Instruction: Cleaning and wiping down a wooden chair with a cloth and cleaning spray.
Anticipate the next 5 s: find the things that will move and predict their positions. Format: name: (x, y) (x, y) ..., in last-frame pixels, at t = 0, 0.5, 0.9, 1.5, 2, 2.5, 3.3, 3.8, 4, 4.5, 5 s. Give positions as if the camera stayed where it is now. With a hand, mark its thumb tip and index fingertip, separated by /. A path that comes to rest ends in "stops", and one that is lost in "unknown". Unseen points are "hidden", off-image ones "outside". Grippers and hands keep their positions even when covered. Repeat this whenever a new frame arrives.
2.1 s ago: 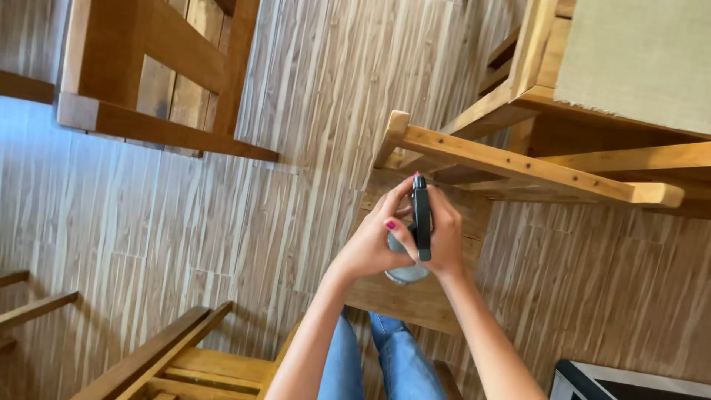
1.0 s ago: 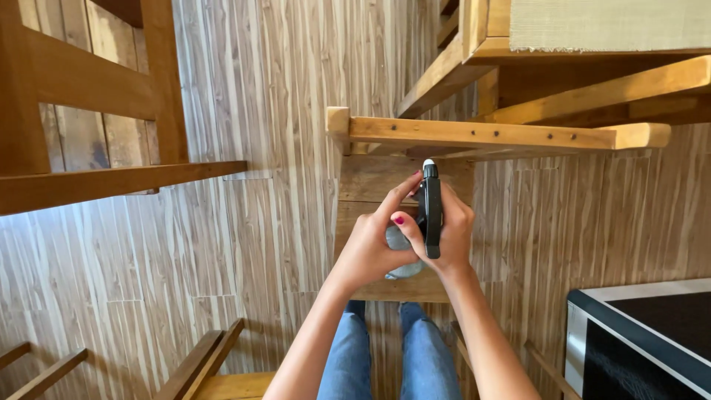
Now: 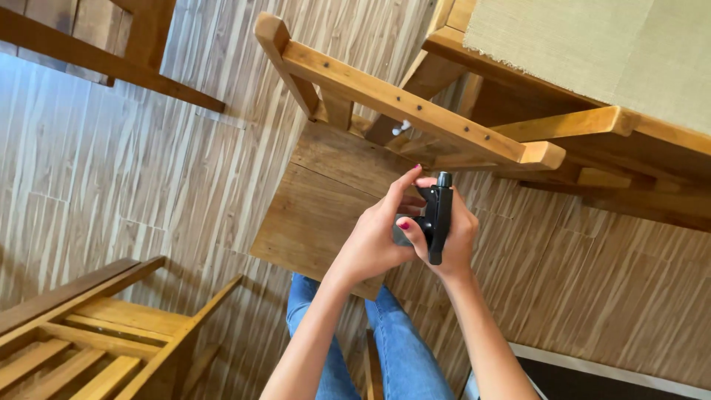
clear spray bottle with black trigger: (427, 224) (462, 240) (449, 245) (442, 238) (444, 238) (371, 215) (292, 161) (372, 193) (416, 216) (472, 239) (411, 239)
left hand: (421, 246)/(418, 164) (453, 242)/(447, 194) (463, 247)/(427, 186) (448, 245)/(442, 192) (453, 243)/(443, 182) (382, 220)/(372, 162) (294, 164)/(294, 108) (370, 190)/(377, 141) (406, 216)/(419, 164) (473, 235)/(477, 189) (413, 237)/(405, 193)
right hand: (397, 218)/(423, 184) (436, 240)/(453, 191) (426, 224)/(442, 197) (424, 210)/(444, 202) (423, 218)/(446, 196) (340, 196)/(371, 173) (261, 138)/(300, 124) (351, 167)/(383, 156) (390, 194)/(420, 178) (450, 217)/(478, 198) (382, 233)/(407, 202)

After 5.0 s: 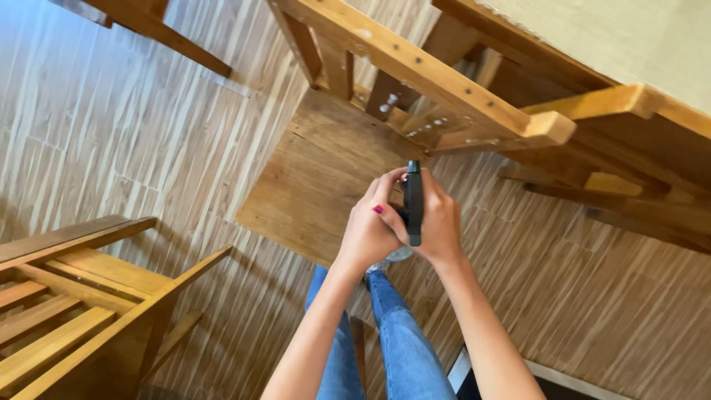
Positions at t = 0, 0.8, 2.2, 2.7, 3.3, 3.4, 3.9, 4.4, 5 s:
clear spray bottle with black trigger: (404, 218) (326, 207) (381, 218) (371, 229) (371, 242) (377, 242) (405, 238) (436, 224) (463, 233)
left hand: (407, 217)/(404, 168) (334, 203)/(327, 162) (391, 212)/(374, 174) (377, 222)/(358, 189) (381, 230)/(341, 210) (385, 228)/(343, 211) (412, 225)/(376, 205) (443, 211)/(404, 193) (468, 222)/(433, 203)
right hand: (374, 206)/(405, 177) (296, 185)/(326, 167) (365, 192)/(378, 186) (350, 222)/(362, 199) (338, 239)/(341, 219) (344, 243)/(345, 222) (375, 226)/(380, 211) (406, 216)/(408, 200) (431, 222)/(434, 209)

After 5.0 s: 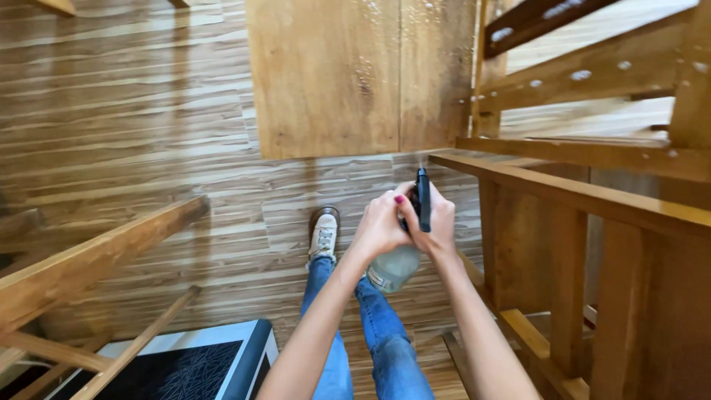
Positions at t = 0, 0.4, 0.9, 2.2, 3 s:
clear spray bottle with black trigger: (405, 237) (377, 228) (313, 222) (306, 223) (338, 271)
left hand: (420, 233)/(416, 186) (388, 214)/(375, 174) (326, 210)/(300, 170) (327, 210)/(300, 164) (356, 257)/(328, 221)
right hand: (397, 196)/(410, 191) (352, 199)/(369, 187) (279, 202)/(298, 182) (273, 189)/(293, 175) (306, 239)/(322, 227)

